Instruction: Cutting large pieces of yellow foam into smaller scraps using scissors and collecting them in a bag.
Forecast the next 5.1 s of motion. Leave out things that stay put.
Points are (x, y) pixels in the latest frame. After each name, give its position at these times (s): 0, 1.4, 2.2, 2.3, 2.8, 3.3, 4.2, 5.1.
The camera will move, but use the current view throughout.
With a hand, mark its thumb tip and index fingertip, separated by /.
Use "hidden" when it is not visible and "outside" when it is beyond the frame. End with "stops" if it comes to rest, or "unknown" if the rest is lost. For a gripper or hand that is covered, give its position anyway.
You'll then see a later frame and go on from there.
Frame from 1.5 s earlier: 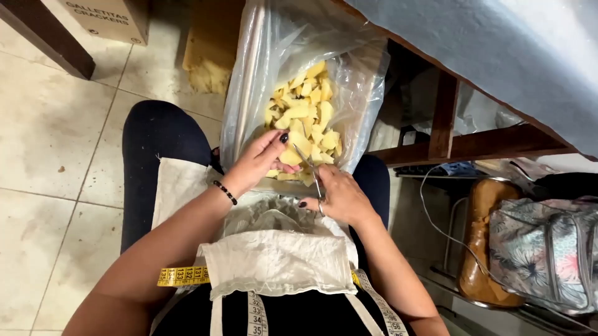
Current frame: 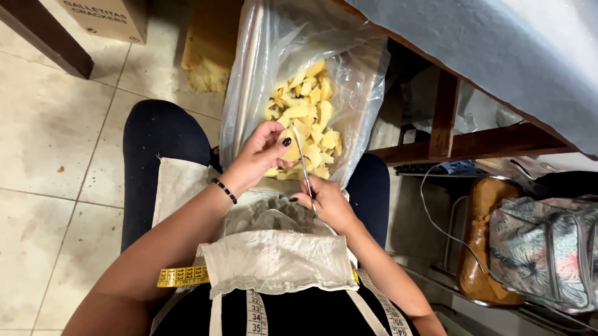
left hand: (287, 140)/(285, 130) (293, 149)/(293, 132) (288, 147)/(284, 129) (286, 142)/(284, 127) (295, 144)/(296, 132) (297, 155)/(289, 132) (298, 158)/(293, 138) (296, 153)/(293, 141)
right hand: (292, 195)/(307, 195) (298, 198)/(313, 181) (300, 193)/(313, 196) (305, 193)/(316, 196) (297, 209)/(308, 190) (292, 198)/(308, 196) (294, 192)/(307, 193) (295, 198)/(314, 188)

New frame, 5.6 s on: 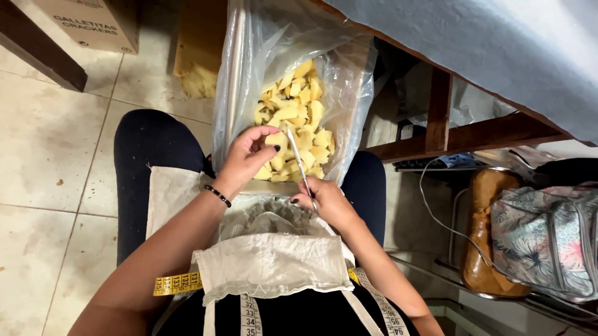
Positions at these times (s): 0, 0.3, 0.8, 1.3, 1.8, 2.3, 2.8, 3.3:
metal scissors: (302, 170) (309, 174) (296, 169) (313, 170) (297, 166) (308, 170) (295, 165) (328, 161)
left hand: (277, 149)/(276, 131) (281, 155)/(283, 134) (283, 150)/(279, 145) (275, 145)/(277, 125) (282, 147)/(280, 137) (281, 142)/(276, 132) (280, 144)/(281, 139) (279, 141)/(277, 133)
right hand: (292, 198)/(307, 197) (293, 207)/(312, 186) (289, 197)/(305, 191) (302, 199)/(311, 190) (287, 195)/(304, 190) (296, 200)/(304, 187) (284, 192)/(299, 190) (317, 188)/(317, 181)

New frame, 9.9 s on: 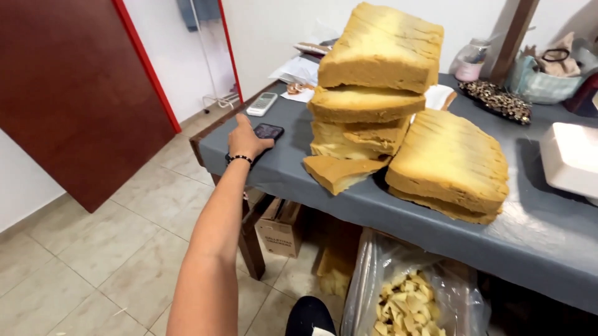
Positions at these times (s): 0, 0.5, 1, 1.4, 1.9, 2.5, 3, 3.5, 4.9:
black smartphone: (264, 136) (269, 153) (269, 153) (269, 153) hidden hidden hidden hidden hidden
large yellow foam slab: (383, 47) (383, 47) (383, 47) (383, 47) (392, 49) (317, 101) outside outside outside
left hand: (272, 142)/(248, 125) (358, 255)/(356, 242) (415, 181)/(446, 163) (363, 177)/(362, 161) (358, 86)/(365, 78) (286, 140)/(276, 108) (314, 325)/(321, 317) (329, 334)/(332, 329) outside/(342, 321)

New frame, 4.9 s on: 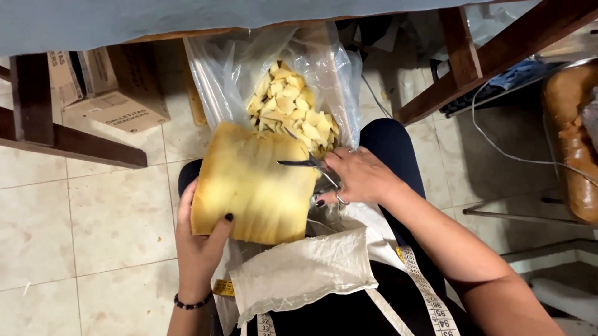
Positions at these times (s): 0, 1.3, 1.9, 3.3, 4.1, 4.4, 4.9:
metal scissors: (320, 166) (316, 167) (322, 173) (318, 165) (332, 157) (322, 169) (315, 162)
large yellow foam slab: (254, 185) (260, 183) (255, 185) (252, 180) (243, 187) stops
left hand: (227, 215)/(201, 181) (233, 210)/(212, 173) (228, 211)/(206, 175) (228, 207)/(202, 173) (281, 217)/(287, 200) (212, 196)/(170, 166) (227, 193)/(202, 170)
right hand: (321, 203)/(327, 167) (313, 198)/(332, 177) (331, 208)/(332, 175) (321, 194)/(336, 189) (315, 175)/(316, 169) (318, 208)/(332, 180) (316, 194)/(334, 181)

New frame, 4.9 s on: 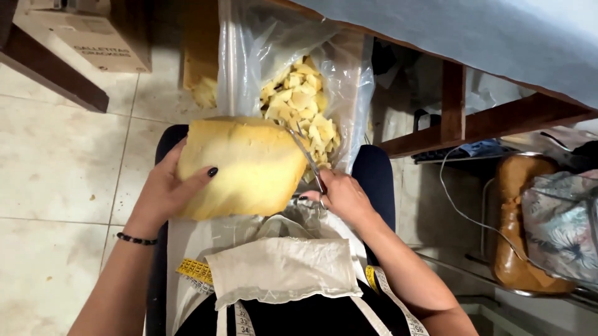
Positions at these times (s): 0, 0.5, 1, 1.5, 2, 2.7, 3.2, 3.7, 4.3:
metal scissors: (312, 165) (327, 164) (335, 153) (327, 181) (311, 166) (323, 170) (304, 154) (323, 159) (307, 165)
large yellow foam slab: (241, 168) (240, 169) (233, 167) (225, 167) stops
left hand: (226, 168)/(202, 136) (216, 172)/(192, 142) (276, 156)/(263, 119) (292, 159)/(286, 135) (286, 151)/(286, 139) (288, 154)/(287, 130) (271, 149)/(272, 134) (283, 155)/(278, 128) (275, 147)/(277, 130)
right hand: (305, 196)/(324, 189) (320, 190)/(331, 188) (321, 192)/(324, 179) (314, 211)/(327, 188) (308, 195)/(321, 184) (316, 202)/(327, 180) (300, 187)/(321, 169) (317, 189)/(325, 172) (300, 194)/(318, 182)

